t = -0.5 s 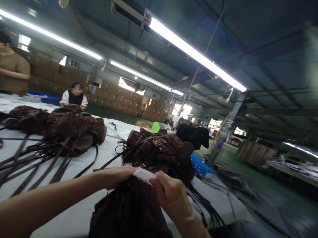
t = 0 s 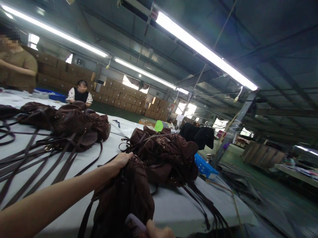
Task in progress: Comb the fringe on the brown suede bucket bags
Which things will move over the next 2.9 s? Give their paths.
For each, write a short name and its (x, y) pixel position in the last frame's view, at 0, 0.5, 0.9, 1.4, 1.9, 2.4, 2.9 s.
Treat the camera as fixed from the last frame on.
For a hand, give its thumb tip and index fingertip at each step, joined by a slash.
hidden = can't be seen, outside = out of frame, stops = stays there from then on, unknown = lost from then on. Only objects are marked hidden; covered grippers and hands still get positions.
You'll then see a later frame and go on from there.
brown suede fringed bucket bag: (124, 197) (125, 196) (122, 196) (119, 159) (126, 163) (123, 137) (131, 148)
white plastic comb: (154, 184) (159, 194) (130, 197) (161, 203) (137, 169) (148, 208) (168, 165)
left hand: (137, 152)/(135, 160) (141, 153)/(138, 157) (142, 151)/(141, 154) (130, 136)/(127, 137) (142, 134)/(139, 134) (125, 120)/(122, 121) (133, 117)/(129, 117)

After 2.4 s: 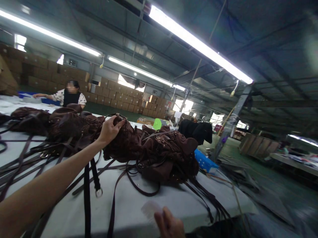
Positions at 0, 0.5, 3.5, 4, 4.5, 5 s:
brown suede fringed bucket bag: (122, 140) (130, 151) (120, 167) (120, 163) (116, 167) (124, 200)
white plastic comb: (152, 211) (170, 166) (160, 191) (127, 194) (164, 201) (136, 190)
left hand: (122, 121)/(119, 123) (130, 119)/(126, 119) (126, 125)/(123, 129) (127, 126)/(125, 130) (118, 131)/(117, 135) (125, 168)/(124, 165)
right hand: (154, 213)/(157, 222) (174, 167)/(174, 176) (162, 188)/(167, 202) (130, 197)/(136, 198) (164, 207)/(161, 215) (145, 208)/(141, 197)

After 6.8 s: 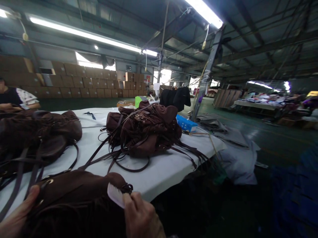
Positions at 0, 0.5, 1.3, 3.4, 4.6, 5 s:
brown suede fringed bucket bag: hidden (99, 217) (102, 209) (89, 169) (93, 193) (85, 143)
white plastic comb: (117, 196) (127, 196) (143, 196) hidden (95, 166) (118, 165)
right hand: (138, 198)/(131, 190) (128, 213)/(127, 206) (150, 199)/(147, 195) (124, 209)/(131, 201) (98, 169)/(110, 167) unknown

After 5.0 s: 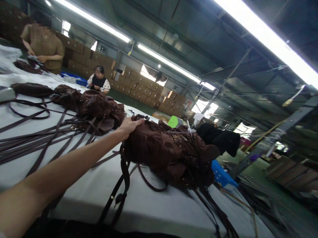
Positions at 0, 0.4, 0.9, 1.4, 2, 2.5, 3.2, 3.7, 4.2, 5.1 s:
brown suede fringed bucket bag: (144, 144) (151, 146) (161, 139) (151, 151) (143, 162) (134, 185) (133, 187) (132, 188) (131, 184) (131, 196)
white plastic comb: (164, 182) (180, 195) (206, 187) (179, 180) (134, 227) (155, 196) (143, 224) (153, 231) (163, 237) outside
left hand: (149, 122)/(145, 123) (157, 122)/(153, 119) (161, 119)/(153, 116) unknown

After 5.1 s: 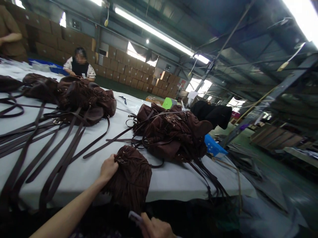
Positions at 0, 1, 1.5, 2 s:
brown suede fringed bucket bag: (130, 177) (113, 170) (138, 186) (129, 183)
white plastic comb: (136, 218) (131, 194) (128, 183) (184, 206)
left hand: (118, 159)/(118, 158) (105, 145)/(110, 150) (125, 161)/(129, 162) (119, 164)/(122, 165)

